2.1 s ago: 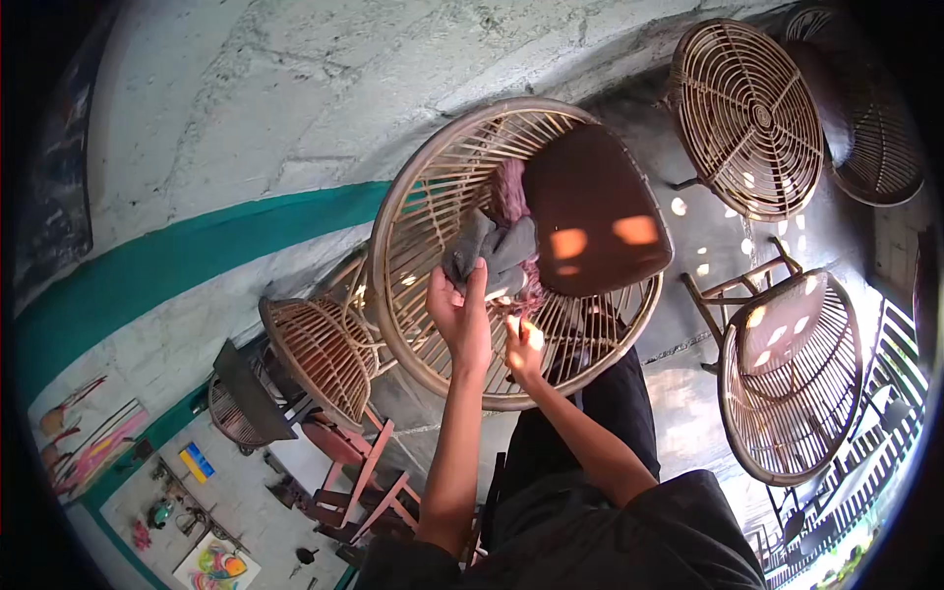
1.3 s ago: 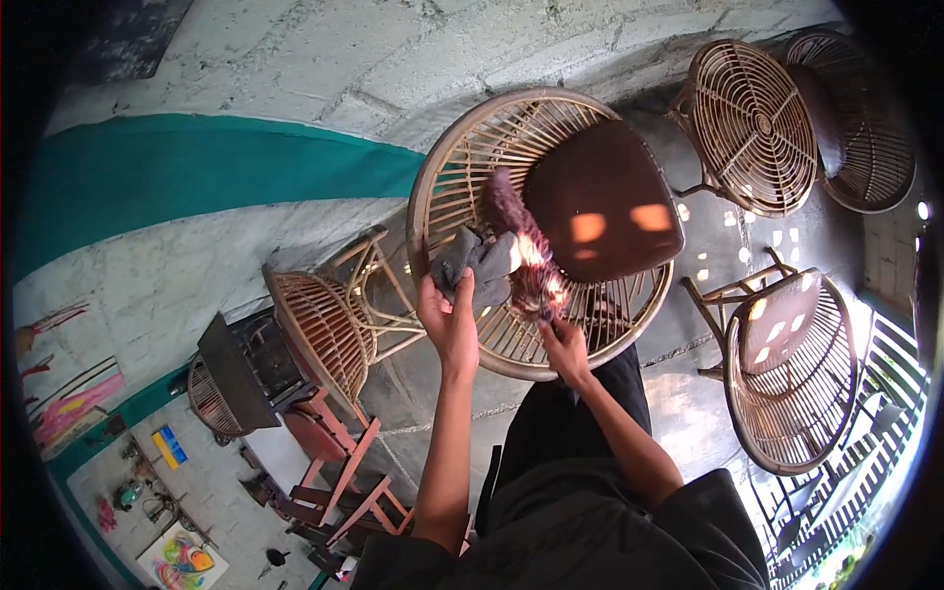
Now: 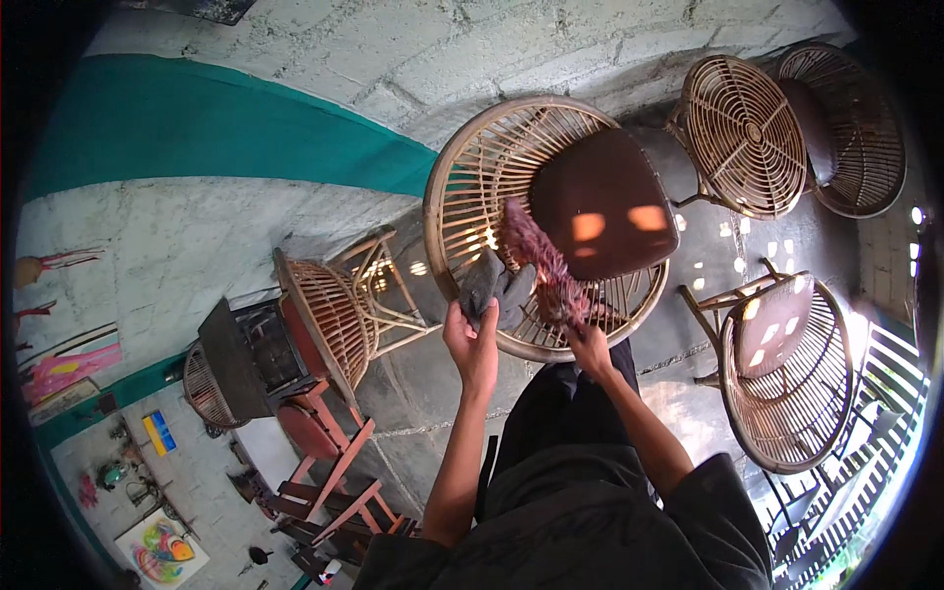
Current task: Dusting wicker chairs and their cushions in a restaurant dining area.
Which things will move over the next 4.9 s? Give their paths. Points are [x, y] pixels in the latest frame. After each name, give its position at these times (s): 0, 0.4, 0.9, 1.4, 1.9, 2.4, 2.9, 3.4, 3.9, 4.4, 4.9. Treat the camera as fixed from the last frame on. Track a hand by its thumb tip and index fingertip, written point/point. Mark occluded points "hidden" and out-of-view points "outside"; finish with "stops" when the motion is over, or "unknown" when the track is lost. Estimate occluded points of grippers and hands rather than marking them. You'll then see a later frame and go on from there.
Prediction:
gray cloth: [494, 289] [514, 304] [542, 335] [585, 353] [570, 411] [564, 387] [551, 349] [549, 353] [553, 328] [555, 315] [520, 359]
purple feather duster: [543, 261] [575, 304] [607, 334] [629, 332] [584, 343] [605, 327] [599, 332] [607, 321] [616, 306] [640, 324] [594, 346]
left hand: [491, 302]/[484, 303] [509, 318]/[502, 316] [538, 342]/[530, 344] [582, 361]/[572, 362] [564, 407]/[557, 410] [559, 385]/[552, 391] [547, 359]/[539, 368] [545, 359]/[536, 360] [551, 336]/[540, 333] [557, 318]/[548, 321] [510, 362]/[505, 370]
right hand: [565, 331]/[573, 331] [602, 355]/[605, 350] [671, 377]/[669, 367] [688, 374]/[685, 362] [655, 390]/[649, 382] [658, 365]/[658, 364] [662, 363]/[665, 367] [665, 354]/[665, 352] [656, 342]/[659, 334] [665, 370]/[670, 359] [655, 394]/[652, 379]

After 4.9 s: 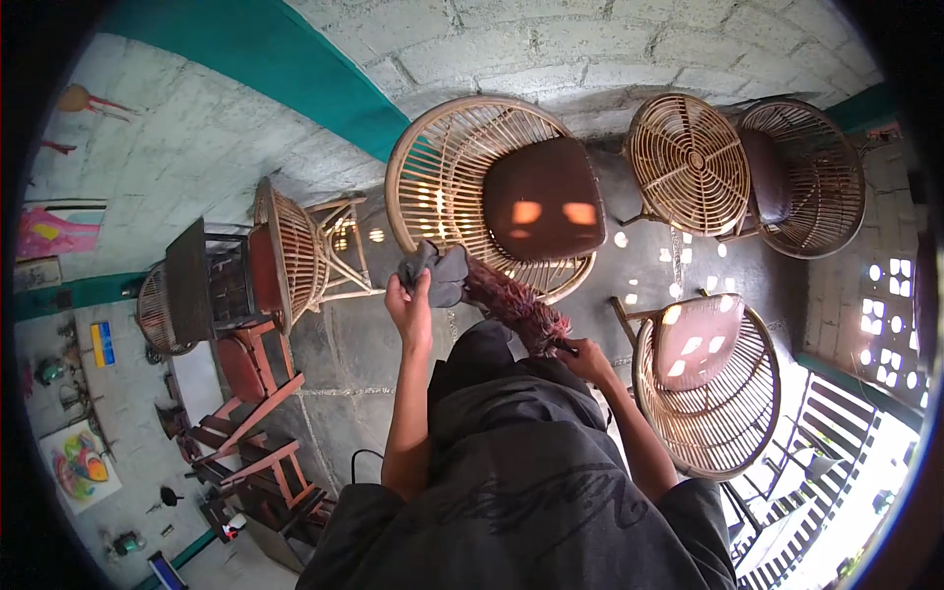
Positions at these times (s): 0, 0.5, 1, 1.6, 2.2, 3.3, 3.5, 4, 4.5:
gray cloth: [434, 271] [439, 279] [427, 243] [421, 225] [426, 194] [473, 157] [500, 156] [518, 173] [501, 187]
purple feather duster: [506, 299] [479, 284] [499, 265] [498, 261] [474, 233] [507, 155] [562, 167] [574, 196] [561, 181]
left hand: [425, 271]/[420, 279] [430, 279]/[424, 285] [417, 248]/[412, 253] [414, 229]/[407, 240] [422, 197]/[417, 200] [465, 158]/[460, 160] [494, 155]/[489, 156] [514, 175]/[508, 177] [502, 189]/[498, 195]
right hand: [558, 353]/[558, 342] [524, 340]/[521, 337] [520, 313]/[525, 308] [507, 302]/[513, 300] [472, 286]/[473, 295] [518, 224]/[523, 216] [549, 216]/[554, 217] [572, 254]/[574, 257] [578, 235]/[579, 240]

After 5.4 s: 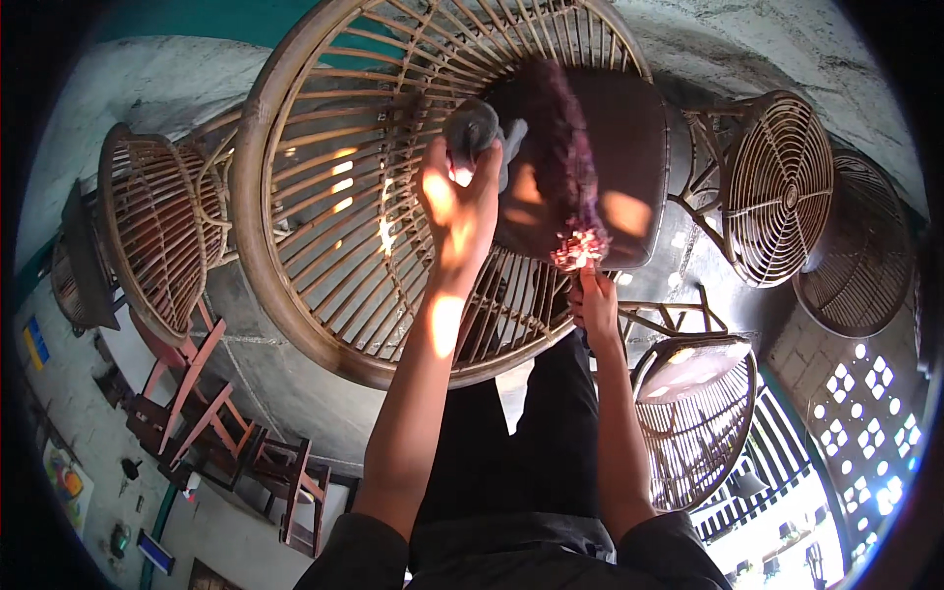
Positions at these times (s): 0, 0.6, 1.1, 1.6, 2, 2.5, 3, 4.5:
gray cloth: [481, 139] [522, 176] [491, 233] [496, 285] [486, 291] [481, 236] [494, 182] [505, 243]
purple feather duster: [568, 162] [577, 174] [590, 144] [580, 220] [556, 271] [587, 156] [586, 191] [538, 209]
left hand: [496, 144]/[478, 154] [526, 193]/[513, 189] [497, 248]/[487, 246] [505, 301]/[495, 298] [493, 306]/[485, 303] [491, 248]/[482, 246] [506, 195]/[493, 195] [506, 245]/[493, 248]
right hand: [591, 260]/[581, 289] [633, 255]/[631, 259] [624, 235]/[651, 188] [614, 319]/[617, 285] [628, 324]/[614, 290] [661, 219]/[647, 194] [664, 218]/[650, 194] [595, 296]/[599, 250]

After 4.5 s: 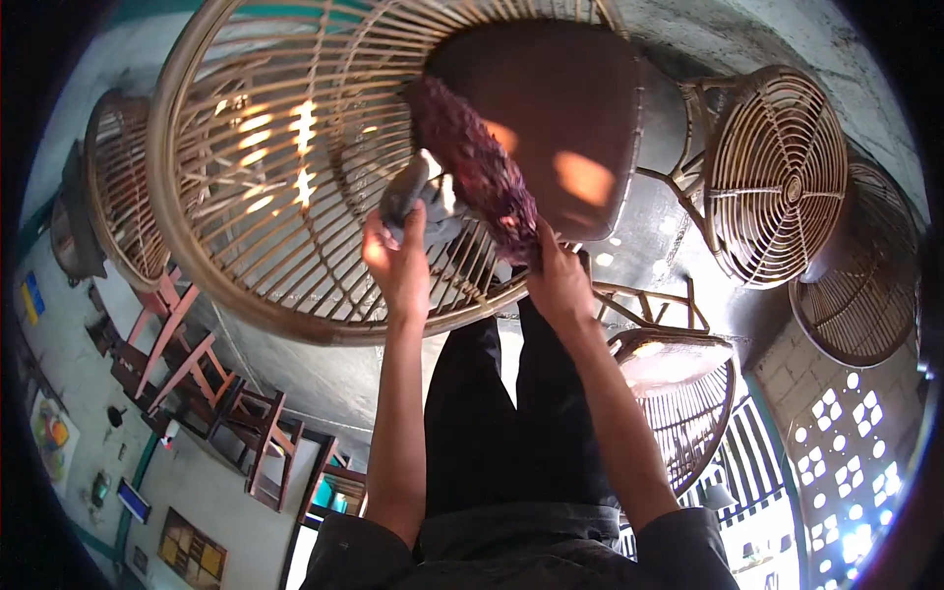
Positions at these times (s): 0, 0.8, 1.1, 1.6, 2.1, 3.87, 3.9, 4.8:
gray cloth: [419, 198] [498, 68] [455, 54] [408, 48] [469, 47] [402, 237] [399, 234] [390, 145]
purple feather duster: [478, 167] [564, 132] [534, 114] [538, 126] [586, 132] [524, 218] [525, 213] [515, 111]
left hand: [418, 200]/[407, 202] [477, 49]/[475, 56] [451, 43]/[445, 39] [418, 54]/[404, 54] [480, 62]/[457, 51] [410, 243]/[401, 235] [408, 244]/[400, 236] [393, 145]/[382, 142]
right hand: [537, 266]/[546, 215] [555, 251]/[576, 216] [528, 231]/[554, 195] [508, 241]/[524, 219] [546, 240]/[561, 225] [613, 246]/[586, 211] [620, 248]/[586, 212] [572, 202]/[578, 150]

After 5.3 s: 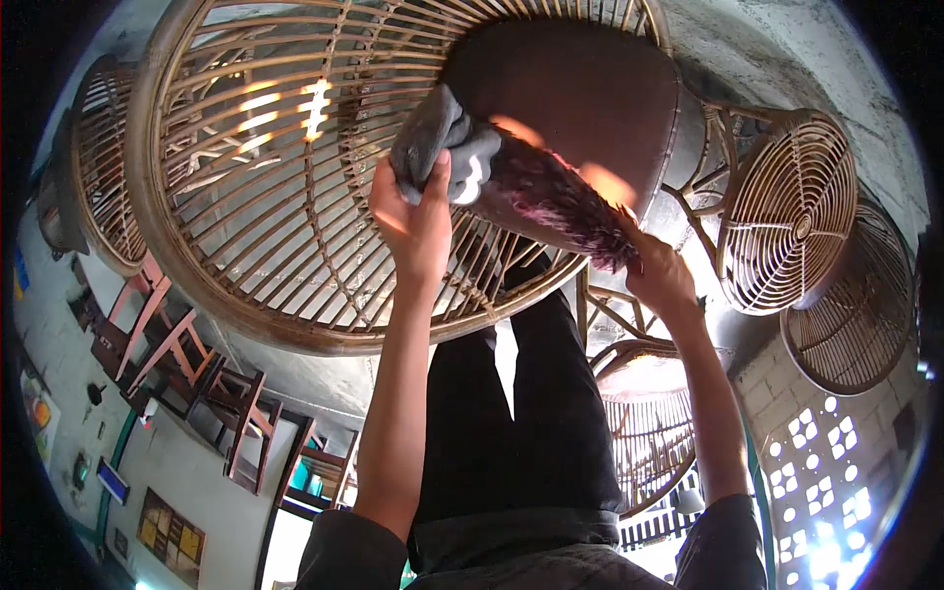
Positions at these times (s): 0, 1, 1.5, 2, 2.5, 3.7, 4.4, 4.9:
gray cloth: [444, 145] [455, 219] [507, 140] [520, 179] [495, 219] [590, 187] [462, 84] [469, 89]
purple feather duster: [550, 195] [578, 189] [546, 134] [584, 184] [564, 258] [624, 182] [510, 114] [599, 141]
left hand: [445, 154]/[427, 149] [463, 231]/[447, 228] [520, 158]/[499, 155] [517, 190]/[506, 185] [494, 226]/[479, 217] [596, 198]/[571, 190] [470, 92]/[456, 83] [476, 98]/[459, 91]
right hand: [633, 258]/[621, 213] [609, 303]/[617, 267] [591, 238]/[598, 200] [592, 304]/[607, 266] [564, 365]/[587, 335] [596, 297]/[616, 267] [529, 229]/[550, 193] [533, 256]/[559, 228]

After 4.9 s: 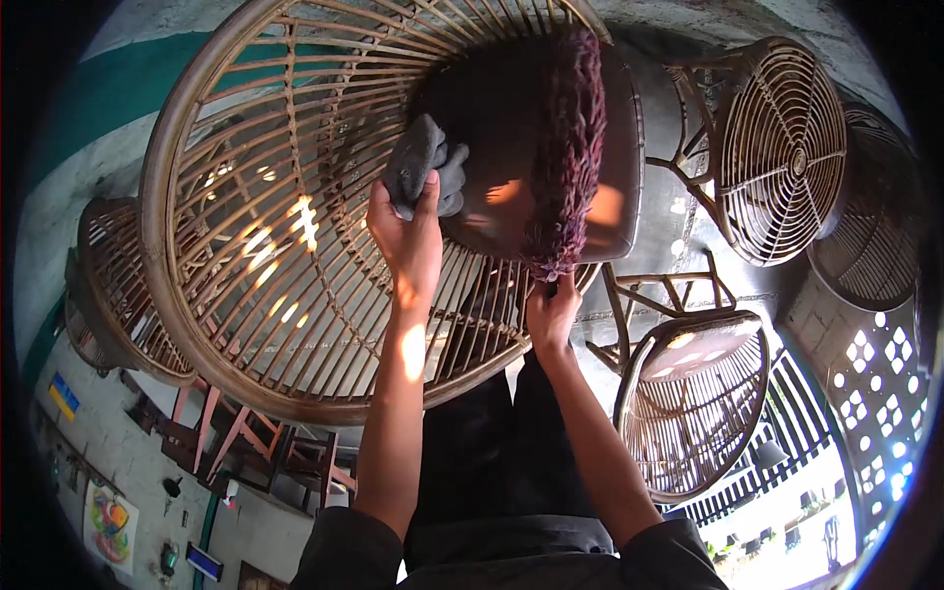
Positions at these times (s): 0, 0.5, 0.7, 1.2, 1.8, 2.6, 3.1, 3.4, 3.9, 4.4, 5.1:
gray cloth: [425, 165] [481, 170] [517, 185] [545, 253] [544, 296] [447, 299] [412, 250] [407, 199] [402, 150] [431, 122] [452, 137]
purple feather duster: [568, 153] [543, 184] [595, 194] [596, 239] [587, 273] [525, 253] [573, 164] [520, 159] [512, 154] [552, 169] [582, 157]
left hand: [433, 173]/[418, 168] [488, 178]/[470, 170] [522, 193]/[504, 185] [551, 258]/[535, 261] [547, 302]/[530, 297] [458, 309]/[446, 302] [420, 243]/[406, 242] [413, 198]/[401, 189] [407, 145]/[391, 143] [448, 119]/[433, 112] [459, 140]/[444, 136]
right hand: [540, 283]/[557, 249] [564, 307]/[580, 269] [578, 318]/[594, 285] [611, 350]/[622, 316] [612, 370]/[627, 337] [558, 350]/[568, 319] [631, 254]/[635, 213] [600, 234]/[604, 186] [587, 251]/[587, 203] [595, 289]/[596, 258] [589, 286]/[603, 252]

